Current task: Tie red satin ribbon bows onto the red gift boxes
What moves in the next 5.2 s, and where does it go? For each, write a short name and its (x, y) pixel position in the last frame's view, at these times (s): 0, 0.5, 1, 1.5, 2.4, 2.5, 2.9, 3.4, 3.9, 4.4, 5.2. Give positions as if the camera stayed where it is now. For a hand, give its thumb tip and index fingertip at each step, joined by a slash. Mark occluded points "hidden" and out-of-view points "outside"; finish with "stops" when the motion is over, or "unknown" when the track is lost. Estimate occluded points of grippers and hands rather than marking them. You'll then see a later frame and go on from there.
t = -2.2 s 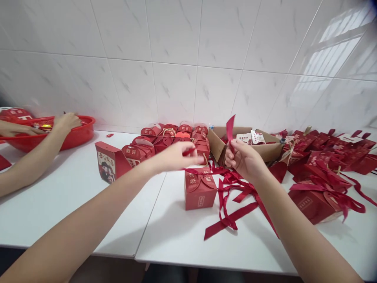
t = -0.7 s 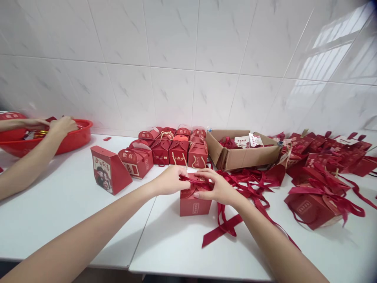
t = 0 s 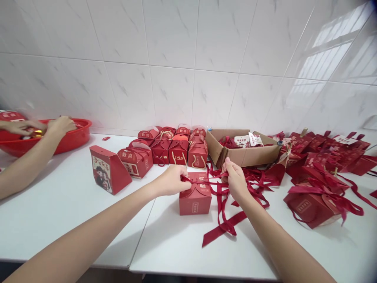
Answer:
red satin ribbon: (203, 182) (202, 181) (200, 165) (197, 180) (196, 180) (196, 180) (195, 180) (194, 181) (197, 182) (197, 184) (197, 168)
left hand: (186, 185)/(182, 183) (190, 135)/(191, 150) (204, 109)/(214, 117) (176, 138)/(182, 127) (196, 176)/(197, 184) (196, 176)/(197, 184) (188, 179)/(186, 183) (188, 179)/(185, 183) (187, 183)/(183, 185) (189, 184)/(185, 187) (197, 172)/(195, 165)
right hand: (226, 158)/(227, 172) (232, 150)/(234, 146) (222, 145)/(222, 133) (230, 155)/(225, 149) (195, 190)/(190, 185) (196, 190)/(190, 185) (194, 191)/(196, 187) (198, 188)/(200, 184) (204, 182)/(212, 186) (202, 190)/(217, 190) (200, 168)/(192, 164)

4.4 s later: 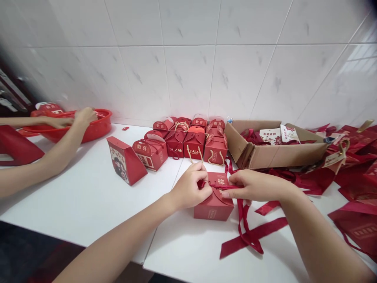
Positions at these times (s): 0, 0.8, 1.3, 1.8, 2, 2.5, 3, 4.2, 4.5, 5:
red satin ribbon: (217, 186) (219, 168) (217, 175) (210, 178) (209, 177) (214, 170) (214, 169) (209, 175) (212, 172) (215, 177)
left hand: (206, 184)/(202, 188) (217, 172)/(214, 163) (220, 163)/(219, 168) (202, 174)/(193, 174) (201, 177)/(192, 186) (223, 153)/(223, 155) (209, 170)/(205, 172) (207, 172)/(209, 170) (212, 181)/(209, 179) (210, 180)/(211, 179)
right hand: (222, 195)/(241, 195) (223, 169)/(212, 163) (218, 175)/(216, 166) (215, 175)/(216, 181) (213, 175)/(215, 183) (212, 180)/(219, 190) (212, 173)/(220, 167) (211, 176)/(216, 188) (210, 176)/(212, 185) (219, 176)/(216, 177)

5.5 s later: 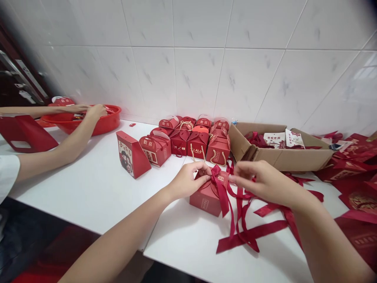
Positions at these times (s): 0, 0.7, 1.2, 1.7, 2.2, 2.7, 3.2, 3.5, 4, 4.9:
red satin ribbon: (218, 178) (216, 181) (216, 184) (216, 184) (217, 180) (215, 180) (210, 178) (209, 177) (209, 178) (214, 181)
left hand: (209, 176)/(210, 177) (211, 174)/(212, 173) (210, 177)/(212, 176) (206, 173)/(209, 175) (211, 173)/(209, 180) (213, 174)/(204, 178) (210, 175)/(200, 175) (211, 179)/(203, 174) (211, 183)/(205, 178) (216, 183)/(215, 178)
right hand: (230, 181)/(241, 186) (221, 179)/(215, 177) (224, 182)/(210, 183) (230, 185)/(211, 186) (225, 177)/(220, 178) (215, 175)/(212, 177) (215, 175)/(211, 173) (216, 172)/(215, 174) (214, 176)/(214, 169) (223, 169)/(221, 170)

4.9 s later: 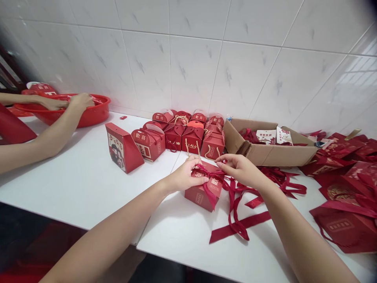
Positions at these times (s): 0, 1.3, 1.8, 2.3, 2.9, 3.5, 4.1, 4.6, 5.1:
square red gift box: (204, 189) (201, 200) (201, 197) (206, 206) (206, 206) (206, 206) (204, 207) (203, 204) (206, 204)
red satin ribbon: (209, 176) (205, 187) (203, 182) (213, 193) (213, 191) (211, 191) (205, 192) (204, 190) (210, 191)
left hand: (211, 179)/(210, 174) (203, 168)/(192, 179) (202, 166)/(191, 176) (205, 161)/(208, 167) (197, 184)/(201, 180) (209, 176)/(200, 182) (211, 189)/(201, 183) (211, 181)/(201, 186) (200, 160)/(199, 157)
right hand: (217, 165)/(216, 166) (207, 186)/(208, 191) (210, 178)/(206, 178) (226, 161)/(215, 161) (238, 200)/(211, 166) (235, 206)/(206, 169) (210, 195)/(214, 196) (211, 195)/(211, 197) (237, 218)/(209, 166)

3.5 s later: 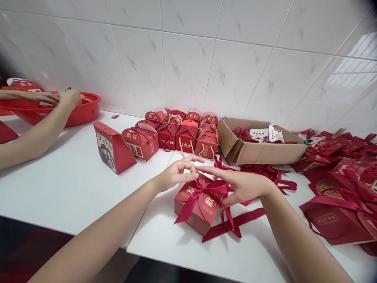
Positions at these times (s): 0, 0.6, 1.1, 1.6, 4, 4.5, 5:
triangular red gift box with couple picture: (114, 149) (114, 149) (114, 149) (114, 149) (113, 147) (116, 161) (190, 158)
left hand: (201, 176)/(192, 182) (203, 188)/(193, 183) (203, 180)/(193, 186) (192, 160)/(192, 157) (122, 144)/(113, 145) (116, 168)/(128, 158) (193, 175)/(186, 147)
right hand: (227, 205)/(199, 168) (202, 195)/(206, 195) (203, 195)/(203, 197) (228, 217)/(201, 165) unknown

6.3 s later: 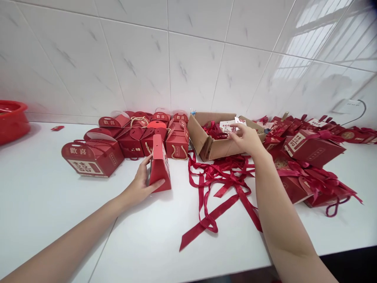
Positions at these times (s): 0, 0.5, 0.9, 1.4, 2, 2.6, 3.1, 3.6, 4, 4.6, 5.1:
open cardboard box of ribbons and tags: (226, 137) (230, 136) stops
small dark red flower-shaped piece: hidden hidden hidden hidden hidden hidden hidden hidden (230, 149) (231, 145) (235, 140)
left hand: (163, 177)/(153, 154) (159, 172)/(152, 155) (157, 169)/(152, 155) (154, 169)/(151, 156) stops
right hand: (231, 134)/(228, 127) (230, 143)/(229, 132) (230, 142)/(225, 137) (231, 150)/(224, 137) (232, 145)/(225, 145) (232, 150)/(225, 146) (231, 152)/(228, 154) (230, 153)/(229, 154) (230, 156)/(226, 155) (228, 152)/(225, 151) (230, 143)/(230, 142)

